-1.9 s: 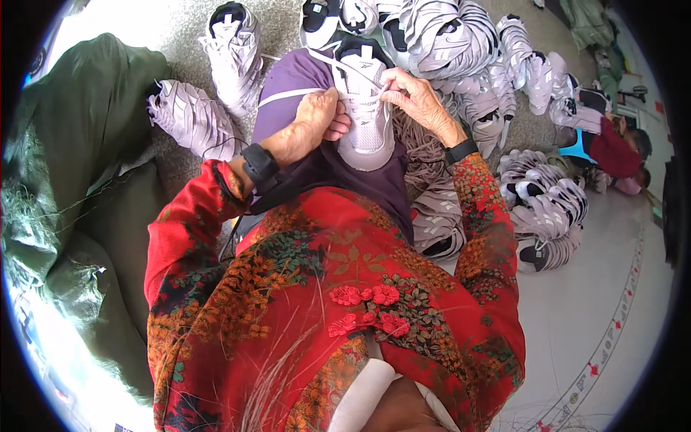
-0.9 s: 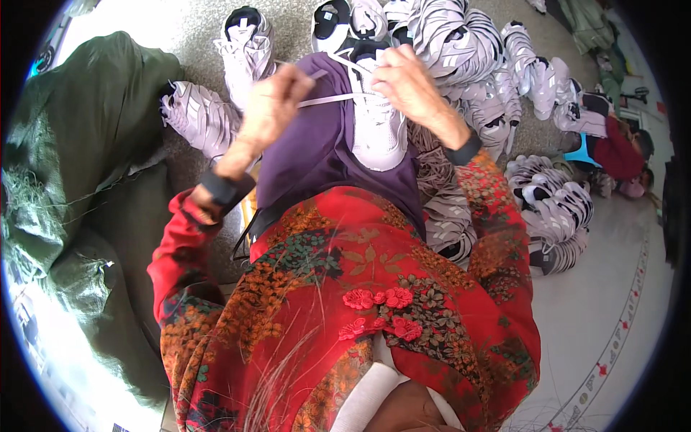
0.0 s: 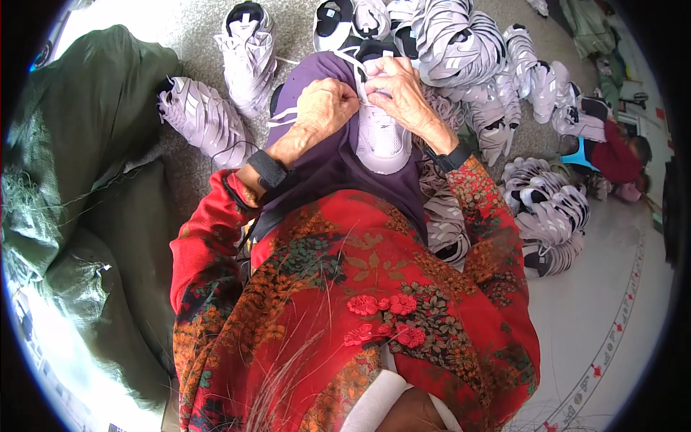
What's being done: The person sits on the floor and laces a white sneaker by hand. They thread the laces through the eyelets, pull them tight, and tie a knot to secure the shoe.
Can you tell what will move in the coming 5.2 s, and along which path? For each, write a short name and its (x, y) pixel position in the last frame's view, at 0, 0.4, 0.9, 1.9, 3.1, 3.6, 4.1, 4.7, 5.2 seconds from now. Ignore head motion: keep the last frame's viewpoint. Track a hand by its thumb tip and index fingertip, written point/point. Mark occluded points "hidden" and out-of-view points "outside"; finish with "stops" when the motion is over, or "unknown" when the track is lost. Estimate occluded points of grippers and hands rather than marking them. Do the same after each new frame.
flat pale lilac shoelace: (357, 99) (359, 94) (356, 105) (428, 83) hidden (440, 93) (356, 70) (350, 92) (365, 91)
left hand: (353, 104)/(349, 101) (353, 97)/(349, 94) (353, 103)/(353, 98) (359, 96)/(358, 92) (354, 86)/(362, 75) (355, 88)/(371, 81) (309, 29)/(322, 39) (354, 131)/(358, 118) (386, 136)/(389, 128)
right hand: (372, 100)/(371, 95) (370, 103)/(368, 98) (375, 93)/(372, 85) (598, 78)/(597, 82) unknown

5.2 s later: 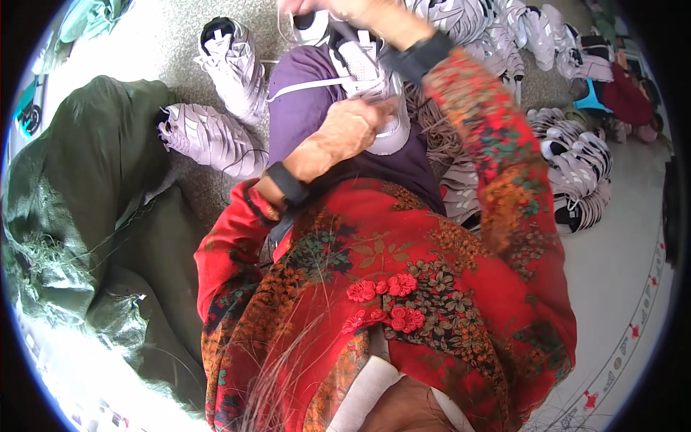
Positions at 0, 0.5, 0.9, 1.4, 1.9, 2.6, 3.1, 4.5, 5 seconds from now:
pale lilac-white sneaker upper: (374, 93) (376, 93) (371, 94) (374, 95) (373, 94) (377, 94) (378, 94) (376, 93) (383, 106)
flat pale lilac shoelace: (343, 78) (356, 70) (365, 66) (369, 81) (367, 81) (307, 68) (329, 80) (373, 68) (446, 51)
left hand: (382, 116)/(384, 107) (362, 59)/(356, 35) (351, 60)/(342, 42) (352, 79)/(351, 68) (357, 82)/(357, 72) (157, 87)/(152, 90) (286, 68)/(287, 54) (312, 71)/(308, 66) (429, 61)/(433, 74)

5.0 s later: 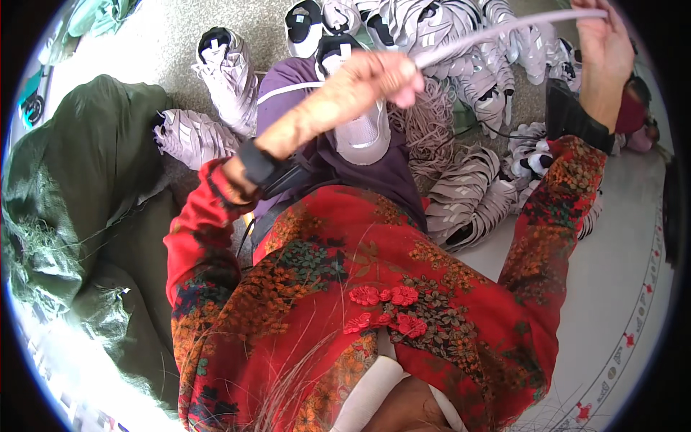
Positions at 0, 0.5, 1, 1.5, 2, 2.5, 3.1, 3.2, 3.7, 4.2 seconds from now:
pale lilac-white sneaker upper: (360, 113) (357, 105) (359, 104) (358, 104) (355, 105) (353, 105) (354, 106) (354, 105) (351, 106) (348, 104)
flat pale lilac shoelace: (423, 60) (285, 89) (343, 93) (336, 98) (346, 93) (352, 94) (353, 94) (353, 94) (353, 89) (338, 96)
left hand: (404, 70)/(410, 83) (33, 120)/(41, 118) (341, 78)/(339, 75) (330, 91)/(328, 88) (346, 86)/(339, 88) (343, 84)/(338, 81) (344, 86)/(340, 83) (346, 88)/(341, 85) (349, 86)/(341, 84) (323, 85)/(322, 73)

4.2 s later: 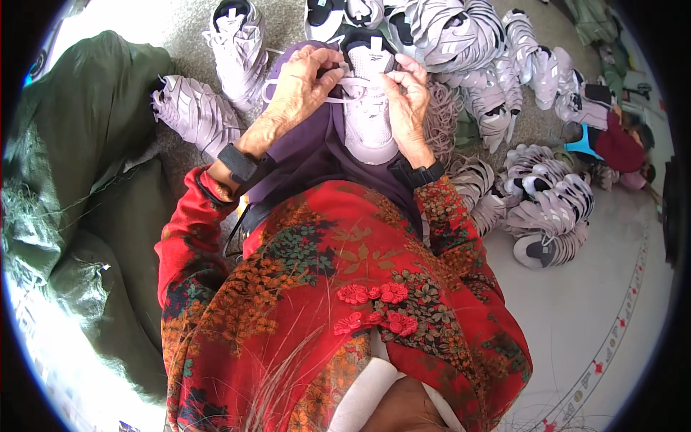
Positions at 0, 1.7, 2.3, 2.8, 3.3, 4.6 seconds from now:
flat pale lilac shoelace: (353, 89) (362, 85) (368, 85) (369, 83) (370, 87) (348, 82)
left hand: (341, 74)/(341, 62) (363, 88)/(362, 84) (358, 84)/(360, 80) (361, 85)/(357, 81) (362, 84)/(354, 80) (319, 83)/(313, 74)
right hand: (375, 78)/(384, 79) (379, 83)/(386, 83) (377, 83)/(386, 82) (384, 82)/(384, 73) (389, 83)/(385, 76) (470, 99)/(475, 94)

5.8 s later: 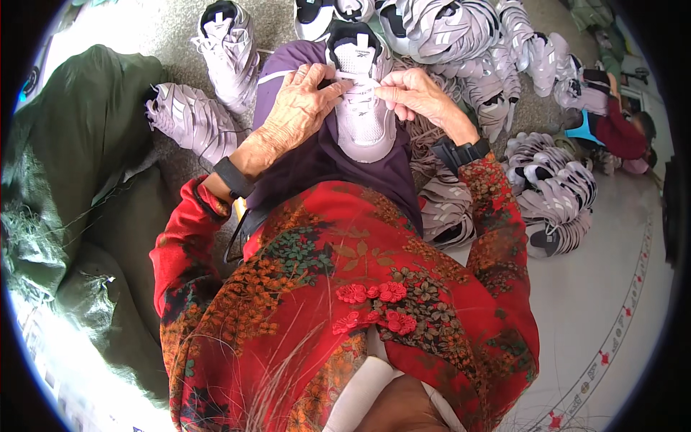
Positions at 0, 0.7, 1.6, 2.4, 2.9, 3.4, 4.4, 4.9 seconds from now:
flat pale lilac shoelace: (360, 86) (357, 77) (399, 64) (371, 76) (369, 77) (371, 77) (347, 78) (334, 76)
left hand: (335, 100)/(350, 82) (321, 78)/(317, 65) (372, 73)/(362, 61) (369, 59)/(369, 63) (371, 61)/(372, 62) (364, 72)/(370, 67) (325, 61)/(323, 94) (295, 66)/(312, 74)
right hand: (379, 90)/(385, 97) (405, 77)/(407, 74) (540, 57)/(536, 46) (387, 78)/(386, 74) (385, 72)/(386, 64) (384, 75)/(384, 63) stops

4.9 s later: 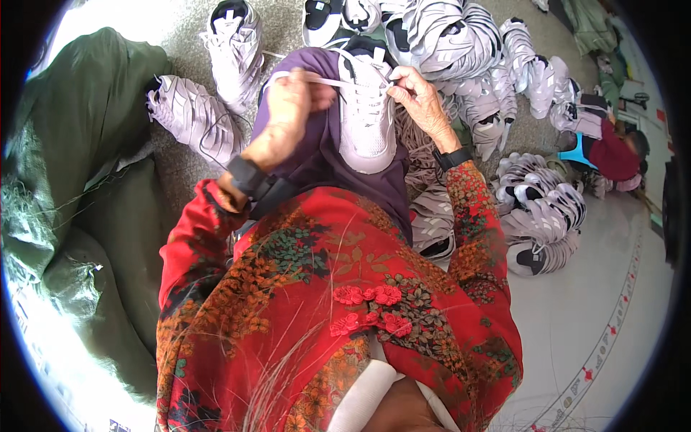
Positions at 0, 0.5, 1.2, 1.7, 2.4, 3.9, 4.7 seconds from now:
flat pale lilac shoelace: (340, 84) (298, 90) (344, 85) (347, 87) (347, 86) (414, 74) (392, 82)
left hand: (303, 70)/(319, 80) (138, 79)/(150, 69) (335, 86)/(330, 82) (339, 89)/(336, 85) (339, 89)/(335, 83) (340, 69)/(340, 61) (269, 81)/(273, 78)
right hand: (388, 91)/(391, 78) (390, 69)/(390, 64) (359, 84)/(360, 78) (357, 85)/(356, 79) (353, 81)/(354, 76) (577, 59)/(582, 57) (537, 77)/(535, 72)

